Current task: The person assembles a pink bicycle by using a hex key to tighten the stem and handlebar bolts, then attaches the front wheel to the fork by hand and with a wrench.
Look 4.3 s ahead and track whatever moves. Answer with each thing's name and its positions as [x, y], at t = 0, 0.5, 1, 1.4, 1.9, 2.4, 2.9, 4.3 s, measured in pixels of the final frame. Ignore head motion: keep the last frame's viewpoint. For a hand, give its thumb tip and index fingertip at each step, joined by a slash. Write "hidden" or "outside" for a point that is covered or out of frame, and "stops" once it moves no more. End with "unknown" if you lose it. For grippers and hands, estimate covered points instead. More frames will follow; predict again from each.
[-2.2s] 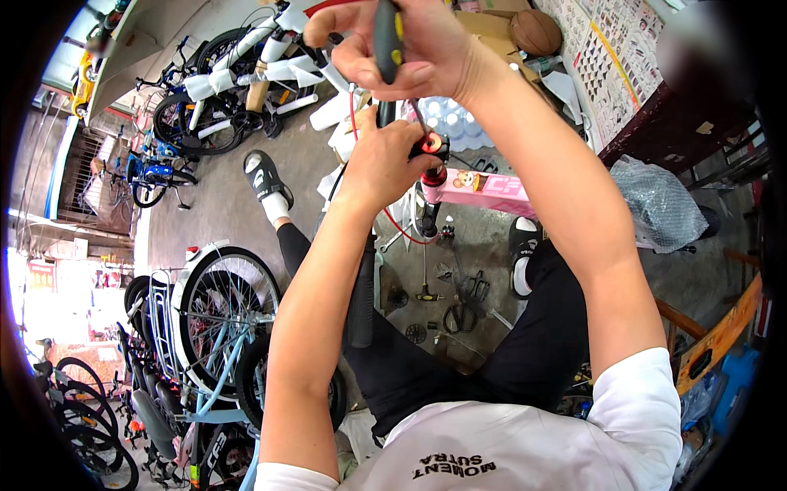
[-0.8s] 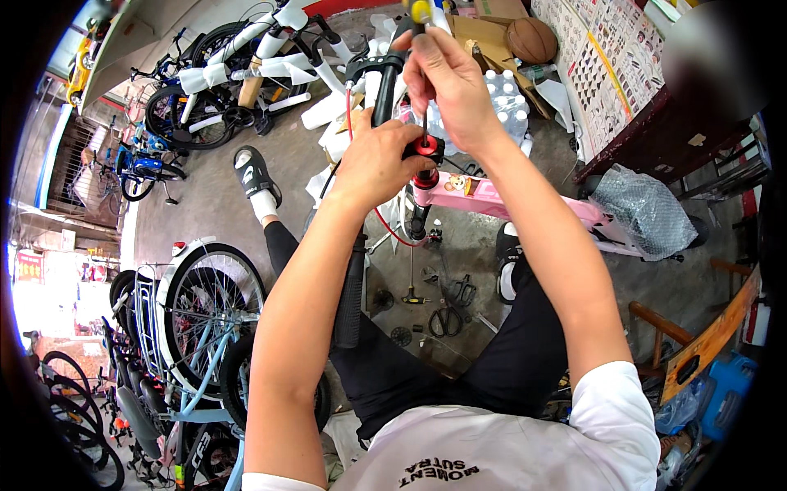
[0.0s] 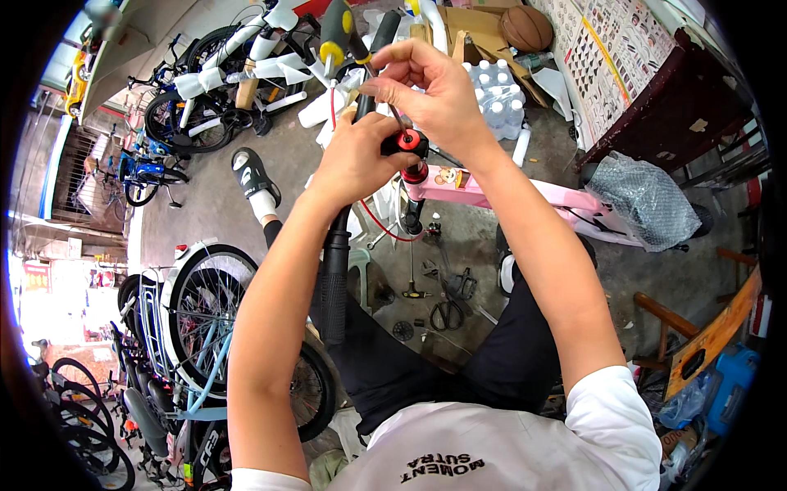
grey and yellow T-handle hex key: [360, 61] [395, 45] [406, 44] [381, 52] [359, 62] [369, 53] [366, 54] [360, 55]
left hand: [403, 160]/[399, 128] [365, 23]/outside [360, 3]/[388, 19] [390, 59]/[392, 52] [395, 85]/[396, 86] [398, 82]/[400, 80] [389, 79]/[394, 75] [395, 83]/[382, 90]
right hand: [372, 86]/[370, 70] [387, 76]/[387, 71] [397, 91]/[391, 78] [397, 105]/[386, 93] [408, 113]/[394, 111] [432, 96]/[421, 101] [428, 105]/[419, 107] [409, 158]/[404, 133]

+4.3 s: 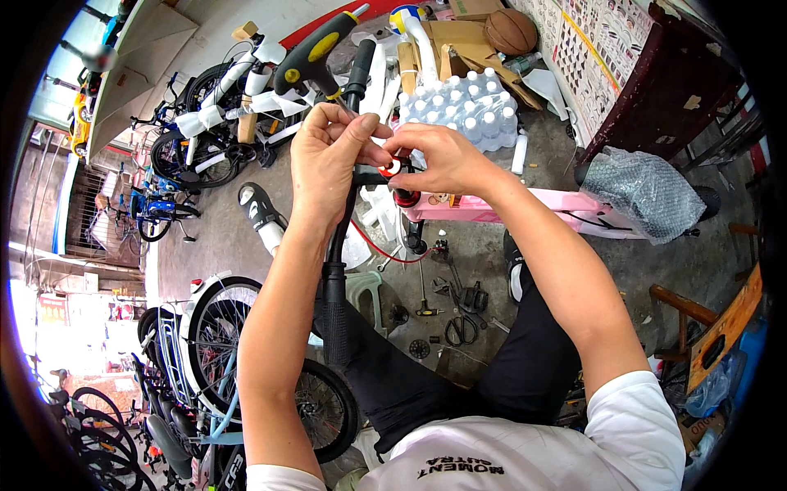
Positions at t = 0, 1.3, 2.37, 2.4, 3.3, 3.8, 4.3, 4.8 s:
grey and yellow T-handle hex key: [332, 92] [328, 95] [348, 85] [348, 85] [152, 125] [376, 311] [428, 337] [428, 337]
red headset top cap with bolt: [389, 167] [391, 168] [390, 165] [390, 165] [411, 112] [441, 104] [408, 111] [402, 111]
left hand: [369, 115]/[359, 123] [364, 114]/[359, 123] [367, 113]/[375, 116] [367, 113]/[376, 116] [205, 128]/[215, 130] [344, 308]/[351, 309] [438, 323]/[447, 327] [439, 322]/[447, 325]
right hand: [397, 184]/[389, 159] [390, 183]/[390, 159] [388, 180]/[393, 158] [389, 179]/[393, 158] [403, 129]/[404, 108] [442, 111]/[447, 101] [417, 117]/[413, 111] [411, 117]/[407, 111]

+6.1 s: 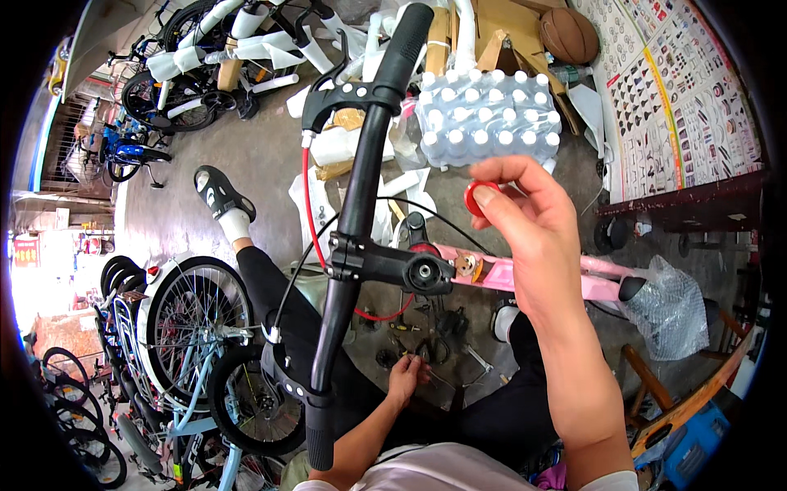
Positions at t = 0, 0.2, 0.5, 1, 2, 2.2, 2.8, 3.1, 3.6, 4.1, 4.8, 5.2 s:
grey and yellow T-handle hex key: [401, 365] [399, 364] [402, 364] [401, 363] [410, 367] [408, 364] [405, 367] [355, 352] [116, 365] [269, 198] [355, 182] [357, 167]
red headset top cap with bolt: [482, 199] [487, 204] [504, 207] [493, 215] [437, 269] [428, 268] [425, 274] [427, 275] [425, 283] [428, 287] [425, 284] [426, 280]
left hand: [417, 357]/[423, 362] [418, 360]/[424, 364] [420, 361]/[427, 364] [421, 361]/[427, 365] [430, 362]/[434, 366] [428, 361]/[433, 364] [424, 358]/[429, 360] [352, 344]/[361, 343] [151, 343]/[165, 322] [367, 245]/[400, 223] [425, 245]/[436, 223] [426, 234]/[416, 187]
right hand: [483, 191]/[474, 174] [491, 202]/[483, 183] [512, 204]/[503, 185] [503, 207]/[492, 188] [440, 223]/[432, 204] [434, 222]/[425, 208] [425, 227]/[422, 224] [424, 226]/[423, 225] [418, 227]/[414, 227] [449, 245]/[424, 232] [442, 247]/[419, 233] [441, 233]/[421, 225]

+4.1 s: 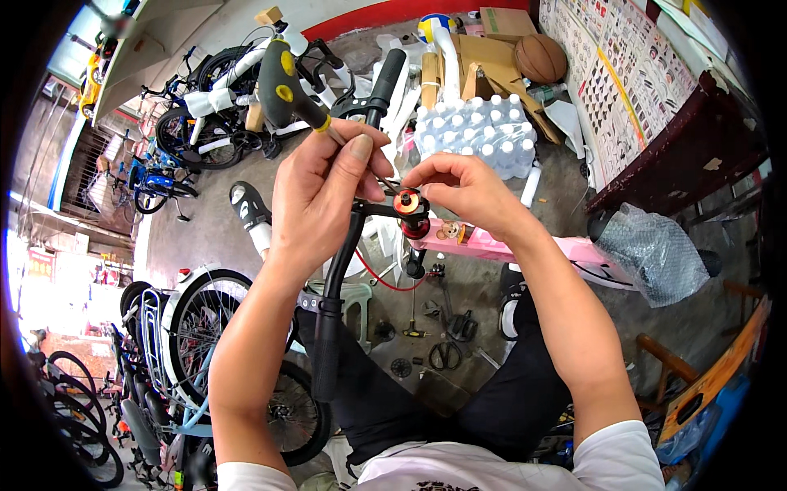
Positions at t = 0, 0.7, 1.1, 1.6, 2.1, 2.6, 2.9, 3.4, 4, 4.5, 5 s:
grey and yellow T-handle hex key: [320, 123] [357, 119] [359, 120] [381, 124] [374, 120] [373, 113] [369, 114] [376, 114] [360, 110] [376, 93] [388, 87]
left hand: [362, 141]/[380, 142] [390, 143]/[401, 146] [396, 152]/[390, 132] [396, 157]/[387, 126] [396, 150]/[390, 141] [390, 145]/[394, 128] [392, 145]/[395, 130] [393, 147]/[397, 134] [379, 149]/[392, 135] [384, 152]/[395, 147] [391, 150]/[399, 144]
right hand: [426, 192]/[409, 188] [424, 199]/[406, 191] [421, 189]/[408, 187] [423, 183]/[412, 182] [420, 182]/[410, 179] [404, 189]/[391, 181] [397, 188]/[396, 183] [397, 187]/[388, 173] [395, 186]/[388, 171] [402, 181]/[397, 176] [408, 175]/[402, 171]

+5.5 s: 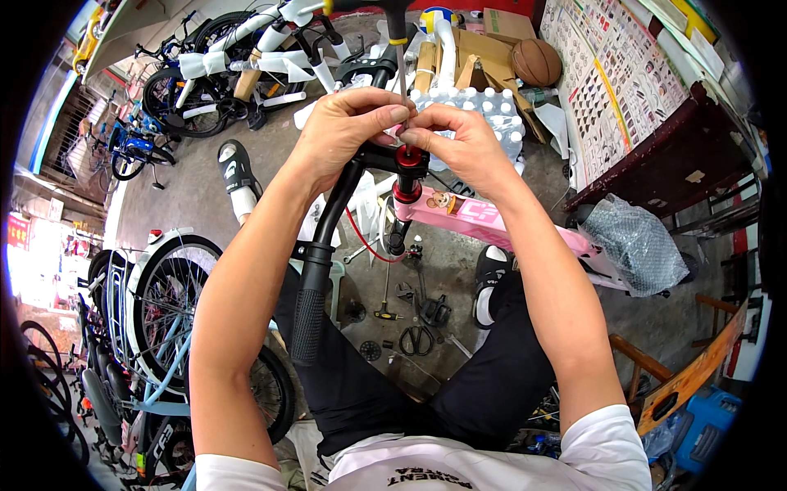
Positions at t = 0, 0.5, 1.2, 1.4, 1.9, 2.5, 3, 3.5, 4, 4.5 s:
grey and yellow T-handle hex key: [400, 52] [405, 51] [402, 51] [407, 53] [361, 60] [404, 59] [406, 60] [499, 38] [475, 40] [424, 52]
left hand: [399, 110]/[405, 106] [401, 114]/[406, 110] [402, 115]/[406, 110] [402, 117]/[406, 112] [321, 43]/outside [317, 3]/outside outside [307, 352]/[275, 314] [305, 346]/[286, 313] [313, 348]/[279, 315]
right hand: [406, 139]/[403, 136] [408, 141]/[402, 131] [406, 140]/[402, 135] [405, 142]/[408, 137] [390, 146]/[406, 143] [399, 182]/[404, 145] [383, 155]/[383, 132] [458, 76]/[431, 76] [436, 88]/[414, 92] [400, 112]/[384, 119]

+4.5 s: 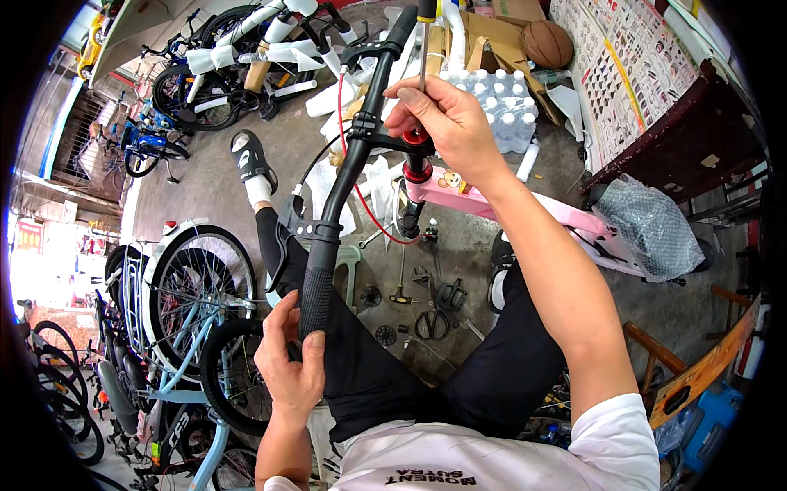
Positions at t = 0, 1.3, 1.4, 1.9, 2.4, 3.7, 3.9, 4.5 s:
grey and yellow T-handle hex key: [425, 32] [417, 37] [413, 37] [411, 41] [421, 36] [414, 37] [405, 37] [407, 30]
left hand: [322, 329]/[289, 297] [323, 330]/[300, 298] [320, 330]/[300, 298] [318, 328]/[300, 296] [325, 331]/[298, 297] [302, 330]/[280, 300] [285, 203]/[248, 149] [479, 16]/outside
right hand: [404, 92]/[390, 99] [405, 104]/[402, 103] [405, 104]/[402, 105] [410, 109]/[407, 108] [411, 103]/[408, 99] [406, 106]/[411, 105] [403, 111]/[409, 108] [399, 156]/[401, 124]

